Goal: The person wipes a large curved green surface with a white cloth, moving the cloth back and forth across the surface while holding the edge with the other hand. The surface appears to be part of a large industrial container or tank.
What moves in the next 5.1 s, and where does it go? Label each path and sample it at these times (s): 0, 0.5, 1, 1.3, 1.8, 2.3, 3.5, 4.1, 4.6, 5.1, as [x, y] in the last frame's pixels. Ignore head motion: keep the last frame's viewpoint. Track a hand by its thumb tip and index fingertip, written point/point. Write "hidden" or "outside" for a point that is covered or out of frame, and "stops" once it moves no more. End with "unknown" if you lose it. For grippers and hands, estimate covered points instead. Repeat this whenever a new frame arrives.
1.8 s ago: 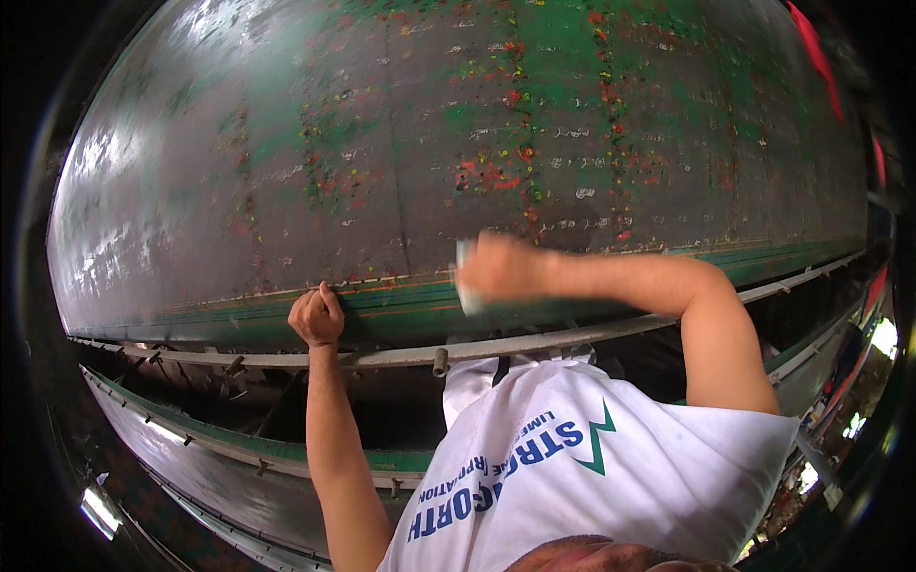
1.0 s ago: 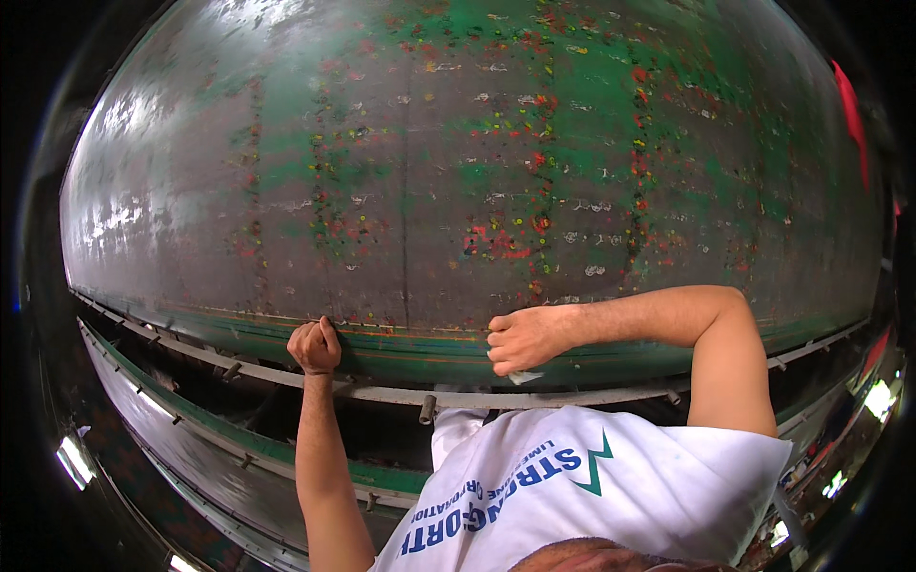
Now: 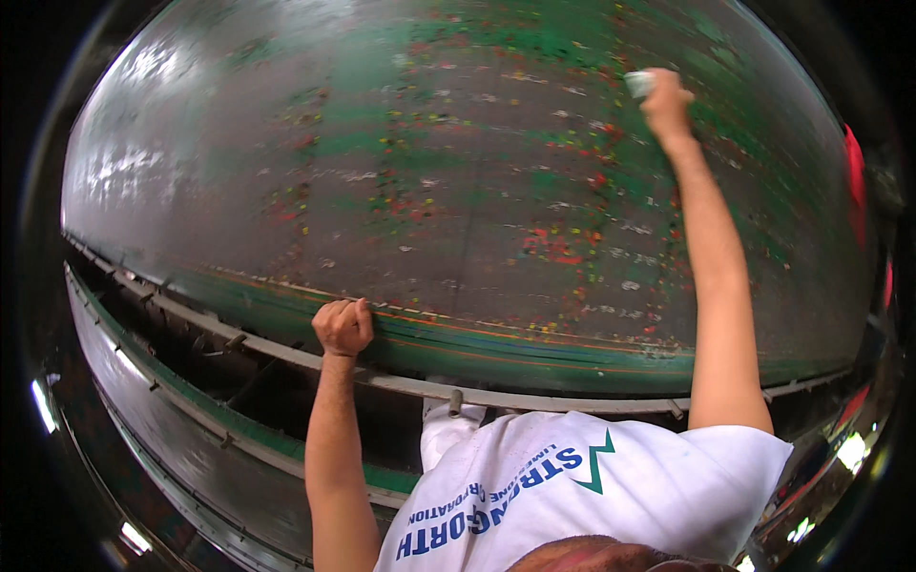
white cloth: [638, 84] [310, 137] [677, 94] [688, 99] [384, 106] [433, 37] [604, 284] [618, 153] [325, 56] [572, 65]
left hand: [362, 298]/[356, 318] [364, 300]/[360, 315] [365, 299]/[360, 316] [367, 299]/[364, 316] [367, 296]/[364, 312] [366, 296]/[364, 311] [374, 318]/[361, 323] [366, 324]/[352, 332] [367, 326]/[351, 337] [374, 325]/[359, 335]
right hand: [644, 96]/[643, 84] [332, 103]/[330, 102] [671, 92]/[685, 82] [675, 91]/[690, 102] [392, 111]/[384, 109] [427, 42]/[427, 37] [592, 271]/[603, 277] [593, 163]/[611, 160] [336, 63]/[343, 58] [560, 62]/[572, 69]

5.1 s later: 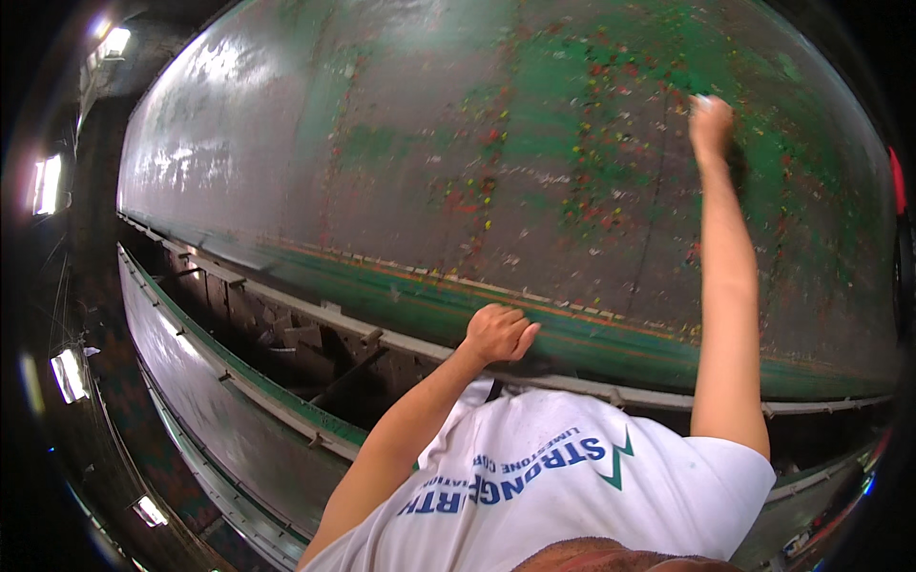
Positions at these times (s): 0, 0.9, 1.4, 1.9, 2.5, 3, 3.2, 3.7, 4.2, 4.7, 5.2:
white cloth: [700, 102] [412, 247] [418, 211] [527, 249] [523, 247] [316, 229] [366, 241] [454, 273] [367, 104] [349, 239] [324, 113]
left hand: [535, 326]/[516, 335] [310, 225]/[308, 241] [315, 223]/[312, 241] [314, 225]/[310, 244] [310, 224]/[310, 241] [301, 225]/[310, 237] [304, 224]/[314, 235] [307, 223]/[316, 238] [303, 231]/[307, 246] [303, 238]/[304, 254] [301, 241]/[302, 258]
right hand: [692, 98]/[699, 105] [422, 249]/[423, 243] [427, 211]/[437, 208] [521, 243]/[529, 240] [518, 239]/[527, 236] [325, 231]/[323, 228] [371, 239]/[368, 237] [456, 281]/[452, 261] [375, 108]/[362, 112] [361, 216]/[356, 210] [341, 103]/[342, 101]

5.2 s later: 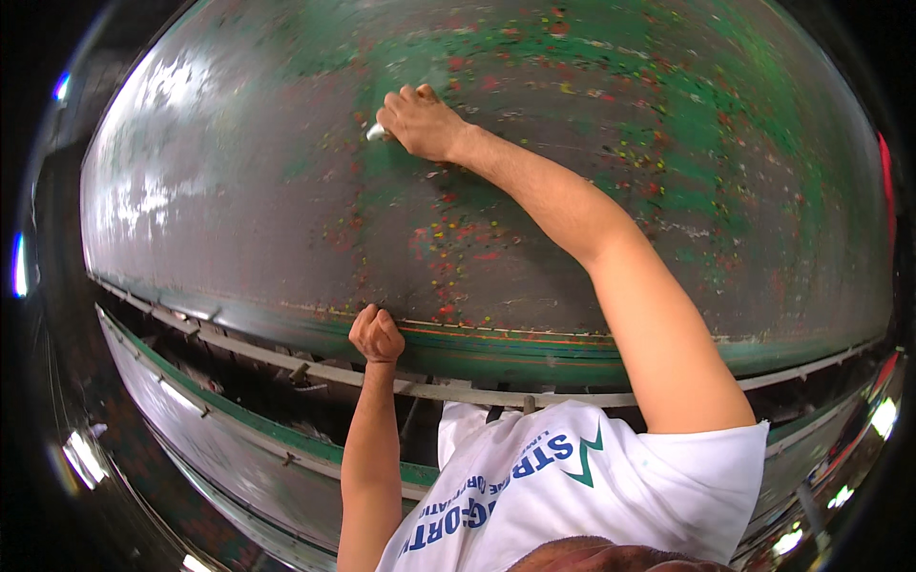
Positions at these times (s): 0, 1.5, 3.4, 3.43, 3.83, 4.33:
white cloth: [378, 132] [546, 213] [595, 156] [636, 157] [421, 138] [629, 152]
left hand: [382, 308]/[383, 327] [374, 303]/[378, 320] [414, 308]/[404, 323] stops
right hand: [403, 117]/[401, 114] [576, 190]/[568, 175] [571, 169]/[580, 162] [616, 169]/[624, 164] [427, 164]/[435, 156] [617, 164]/[624, 162]

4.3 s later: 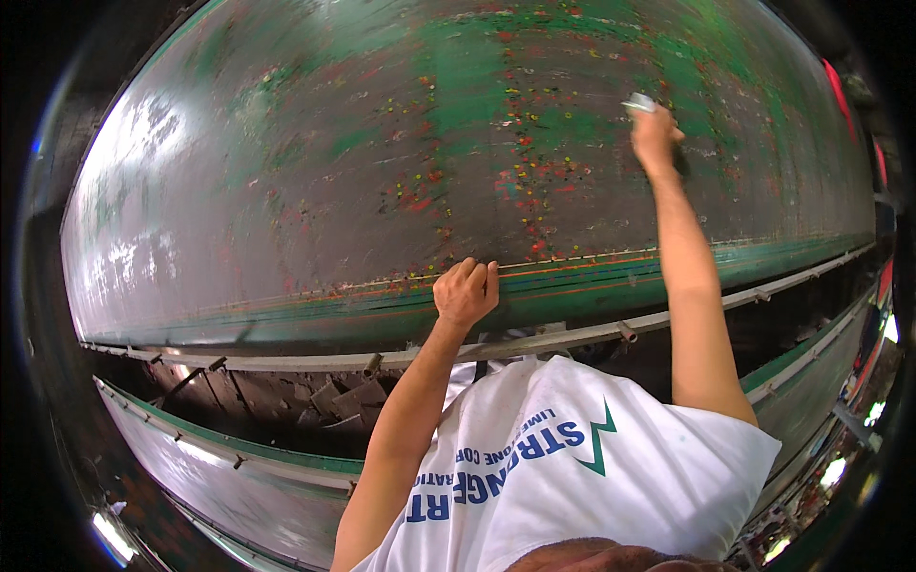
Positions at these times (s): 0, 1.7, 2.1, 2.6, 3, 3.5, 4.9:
white cloth: [640, 103] [279, 230] [455, 141] [259, 167] [315, 100] [394, 96] outside
left hand: [492, 263]/[480, 284] [271, 274]/[278, 272] [278, 266]/[279, 259] [281, 267]/[280, 259] [280, 271]/[279, 264] [273, 275]/[274, 268] [281, 274]/[279, 266]
right hand: [633, 114]/[636, 113] [303, 202]/[313, 185] [444, 159]/[455, 154] [272, 174]/[277, 167] [312, 118]/[318, 110] [395, 104]/[400, 98] [460, 10]/[481, 4]

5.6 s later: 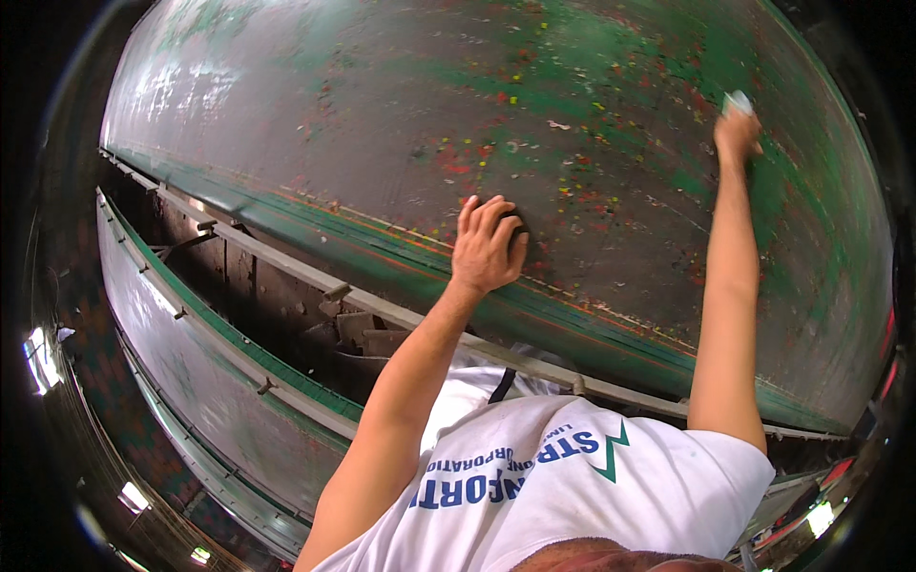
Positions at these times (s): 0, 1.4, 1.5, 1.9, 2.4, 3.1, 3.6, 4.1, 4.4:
white cloth: [737, 103] [556, 220] [494, 223] [508, 230] [341, 228] [393, 18] [339, 60] [326, 16] [595, 12]
left hand: [521, 236]/[517, 221] [281, 166]/[289, 165] [279, 169]/[291, 168] [278, 172]/[292, 172] [268, 176]/[283, 174] [287, 174]/[291, 178] [284, 180]/[286, 183] stops
right hand: [722, 113]/[728, 107] [531, 224]/[541, 223] [487, 236]/[495, 229] [491, 244]/[505, 240] [364, 214]/[358, 204] [386, 22]/[395, 15] [361, 59]/[357, 47] [342, 20]/[348, 12] [577, 18]/[593, 18]

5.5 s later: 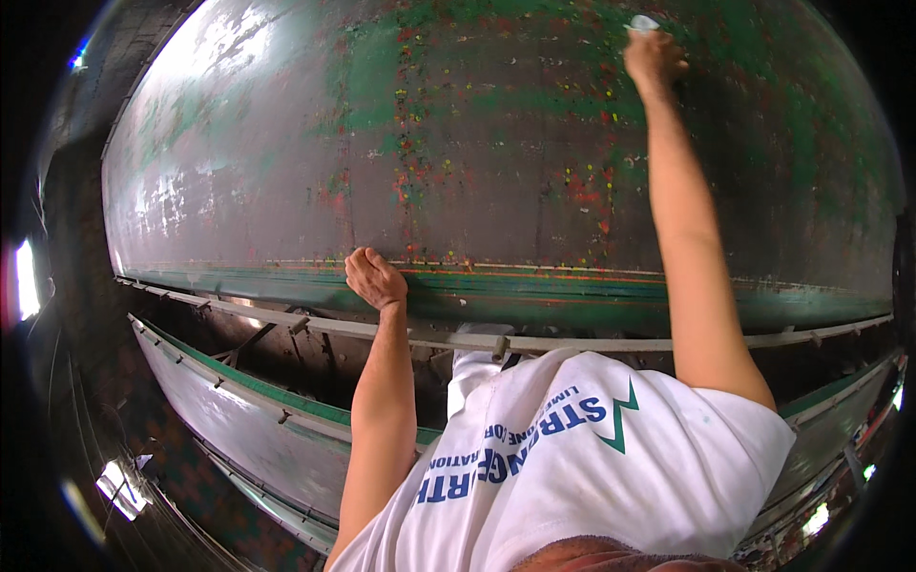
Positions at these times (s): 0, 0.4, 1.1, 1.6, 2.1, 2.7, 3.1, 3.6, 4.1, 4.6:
white cloth: [643, 24] [606, 66] [653, 139] [349, 250] [351, 262] [315, 235] [339, 119] [304, 112] [276, 106] [252, 103]
left hand: [370, 250]/[367, 252] [367, 246]/[367, 247] [367, 253]/[397, 249] [245, 254]/[270, 244] [241, 250]/[247, 248] [242, 254]/[246, 255] [243, 259]/[247, 263] stops
right hand: [620, 30]/[640, 32] [598, 82]/[608, 68] [622, 136]/[641, 141] [362, 248]/[360, 236] [362, 255]/[356, 245] [332, 226]/[328, 215] [347, 132]/[352, 117] [372, 6]/outside [292, 28]/[304, 23] [260, 107]/[261, 100]

